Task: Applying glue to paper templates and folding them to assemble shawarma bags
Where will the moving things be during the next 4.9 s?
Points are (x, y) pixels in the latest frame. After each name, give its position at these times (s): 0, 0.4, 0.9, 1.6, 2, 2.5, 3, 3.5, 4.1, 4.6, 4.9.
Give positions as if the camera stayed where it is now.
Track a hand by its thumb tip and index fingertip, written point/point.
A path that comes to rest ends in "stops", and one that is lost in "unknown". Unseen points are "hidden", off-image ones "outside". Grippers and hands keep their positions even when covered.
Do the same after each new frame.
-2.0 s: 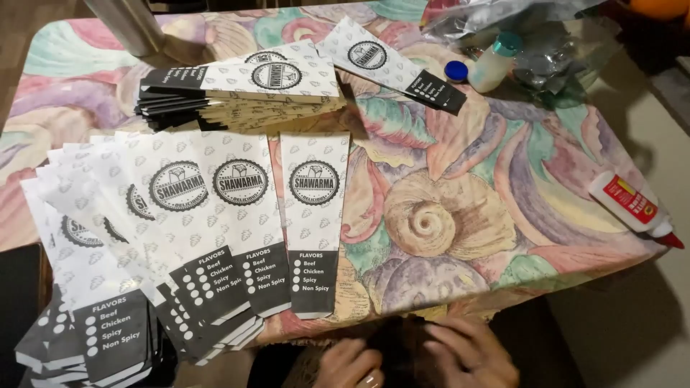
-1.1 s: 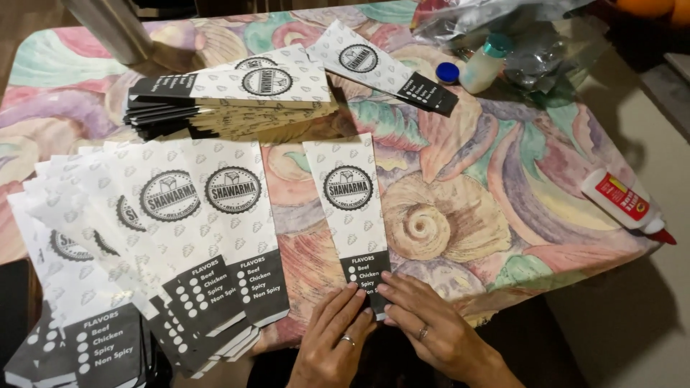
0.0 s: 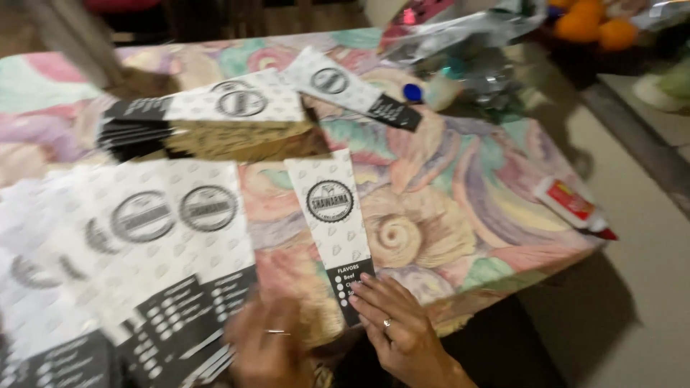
shawarma paper bag template: (339, 235) (461, 206) (478, 195) (478, 195) (478, 195) (477, 196) (492, 199) (488, 195) stops
shawarma paper bag template: (219, 244) (289, 233) (355, 229) (354, 227) (361, 227) (414, 211) (456, 204) stops
shawarma paper bag template: (156, 253) (156, 253) (156, 253) (156, 253) (156, 253) (156, 253) (156, 253) (156, 253) (329, 224) (359, 217) (367, 220)
left hand: (305, 309)/(298, 302) (346, 323)/(343, 290) (381, 321)/(372, 302) (378, 305)/(373, 306) (369, 304)/(373, 298) (437, 286)/(434, 265) (477, 280)/(477, 261) (233, 313)/(228, 285) (349, 295)/(327, 254) (387, 317)/(386, 296) (398, 317)/(391, 304)
right hand: (363, 315)/(351, 301) (485, 276)/(470, 258) (441, 296)/(435, 281) (389, 304)/(393, 303) (406, 296)/(398, 295) (499, 267)/(499, 250) (510, 264)/(508, 251) (517, 264)/(524, 250) (358, 327)/(349, 295) (400, 311)/(392, 289) (402, 313)/(402, 300)

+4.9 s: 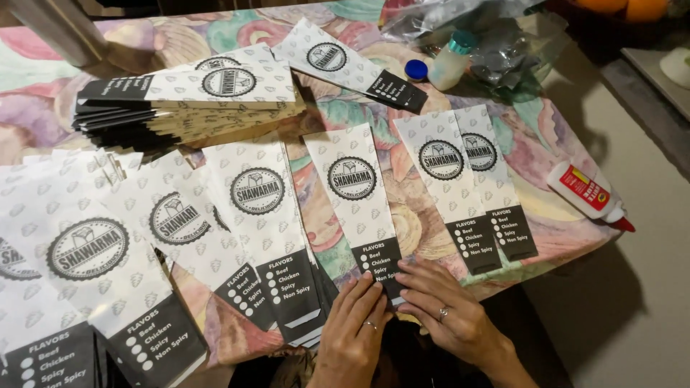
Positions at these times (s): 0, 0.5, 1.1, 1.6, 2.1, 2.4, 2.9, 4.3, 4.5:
shawarma paper bag template: (362, 211) (367, 211) (379, 207) (416, 200) stops
shawarma paper bag template: (270, 228) (270, 228) (270, 228) (270, 228) (270, 228) (268, 226) (330, 216) (358, 216) (363, 218)
left hand: (394, 313)/(387, 300) (388, 291)/(384, 293) (387, 296)/(403, 272) (437, 290)/(441, 261) (314, 298)/(314, 274) (280, 311)/(274, 275) (307, 316)/(288, 274) (276, 230)/(268, 178) (336, 260)/(330, 222)
right hand: (398, 309)/(398, 296) (397, 292)/(402, 292) (483, 266)/(479, 250) (478, 266)/(479, 248) (395, 313)/(386, 295) (315, 349)/(301, 301) (376, 325)/(373, 284) (389, 309)/(381, 295) (393, 308)/(384, 293)

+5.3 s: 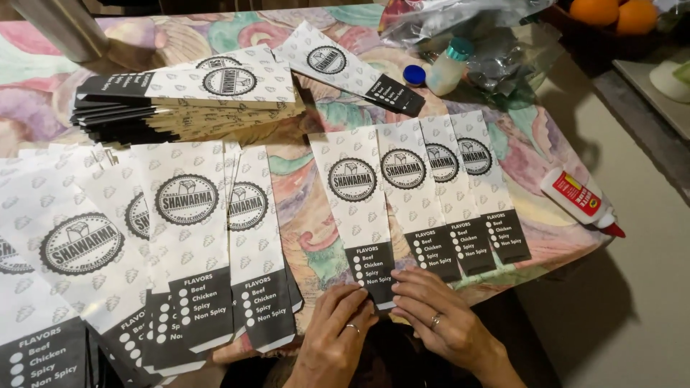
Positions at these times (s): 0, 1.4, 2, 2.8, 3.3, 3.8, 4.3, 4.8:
shawarma paper bag template: (360, 214) (368, 212) (378, 211) stops
shawarma paper bag template: (256, 244) (256, 244) (256, 244) (243, 241) (242, 245) (271, 244) (357, 176) (334, 216)
shawarma paper bag template: hidden hidden hidden hidden hidden (268, 247) (265, 235) (262, 235)
left hand: (381, 316)/(369, 303) (381, 297)/(391, 276) (289, 320)/(308, 268) (257, 309)/(247, 269) (223, 325)/(213, 262) (283, 284)/(249, 258) (284, 288)/(265, 260) (351, 310)/(346, 294)
right hand: (392, 314)/(393, 304) (445, 284)/(444, 265) (423, 296)/(423, 276) (313, 337)/(308, 304) (265, 348)/(249, 283) (335, 274)/(331, 253) (414, 257)/(406, 232) (362, 316)/(365, 276)

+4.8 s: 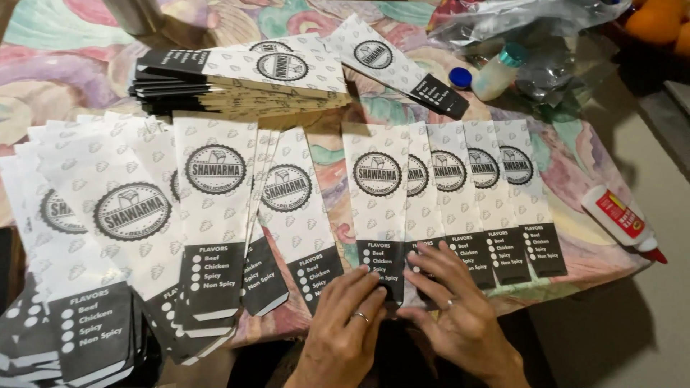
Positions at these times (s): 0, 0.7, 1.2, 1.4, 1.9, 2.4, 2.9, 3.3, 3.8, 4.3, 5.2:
shawarma paper bag template: (299, 222) (299, 222) (299, 222) (299, 222) (299, 222) (322, 217) (336, 218) stops
shawarma paper bag template: (213, 209) (213, 209) (213, 209) (213, 209) (213, 209) (213, 209) (213, 209) (213, 209) (213, 209) (240, 206) (198, 208)
left hand: (386, 306)/(383, 290) (390, 311)/(384, 307) (374, 298)/(384, 292) (377, 302)/(386, 288) (383, 309)/(396, 288) (342, 303)/(341, 279) (354, 313)/(353, 298) (352, 319)/(347, 310) (326, 306)/(342, 296) (294, 313)/(303, 280) (180, 251)/(145, 227)
right hand: (396, 313)/(405, 274) (400, 312)/(399, 303) (407, 300)/(399, 294) (441, 290)/(433, 275) (434, 297)/(435, 275) (383, 306)/(381, 290) (375, 314)/(375, 295) (362, 318)/(362, 308) (365, 303)/(364, 302) (365, 308)/(348, 293) (370, 312)/(350, 294)

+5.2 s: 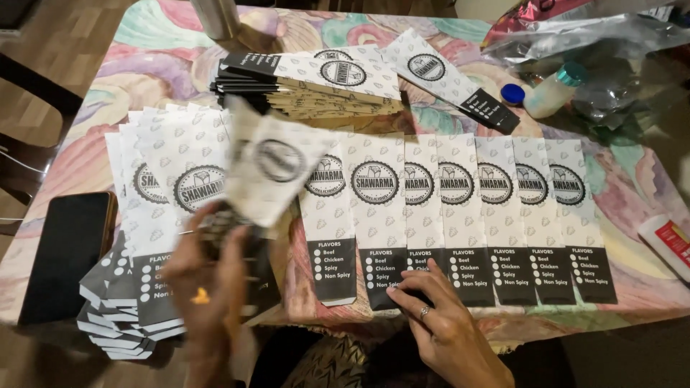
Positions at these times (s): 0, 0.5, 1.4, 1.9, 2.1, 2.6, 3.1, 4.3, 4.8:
shawarma paper bag template: (258, 194) (200, 203) (200, 203) (200, 203) (200, 203) (200, 203) (200, 203) (188, 197) (184, 198)
left hand: (241, 230)/(215, 204) (272, 286)/(268, 253) (344, 321)/(338, 306) (339, 309)/(335, 304) (338, 315)/(334, 309) (336, 304)/(332, 306) (333, 296)/(331, 294) (271, 223)/(186, 163) (215, 224)/(194, 210)
right hand: (404, 311)/(388, 290) (405, 313)/(387, 289) (351, 320)/(356, 306) (349, 307)/(353, 304) (350, 311)/(353, 307) (350, 304)/(355, 306) (344, 301)/(353, 297) (358, 307)/(346, 292) (360, 309)/(344, 292)

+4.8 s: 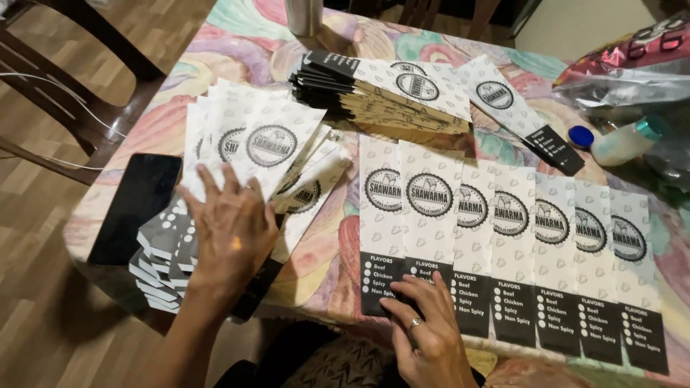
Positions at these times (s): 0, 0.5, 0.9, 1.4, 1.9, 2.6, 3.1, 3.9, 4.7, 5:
shawarma paper bag template: (293, 221) (350, 215) (346, 216) (343, 214) (333, 229) hidden hidden (347, 205) stops
shawarma paper bag template: (257, 178) (248, 180) (248, 180) (248, 180) (248, 180) (336, 188) (342, 183) (245, 196) hidden hidden
left hand: (271, 207)/(254, 190) (339, 246)/(341, 241) (352, 265)/(348, 229) (332, 315)/(331, 298) (328, 306)/(324, 299) (342, 252)/(326, 231) (333, 228)/(325, 221) (257, 250)/(243, 240) unknown
right hand: (395, 321)/(384, 300) (395, 318)/(383, 301) (392, 321)/(384, 295) (341, 324)/(349, 308) (342, 308)/(348, 306) (346, 306)/(347, 302) (352, 314)/(339, 293) (330, 313)/(336, 295) unknown

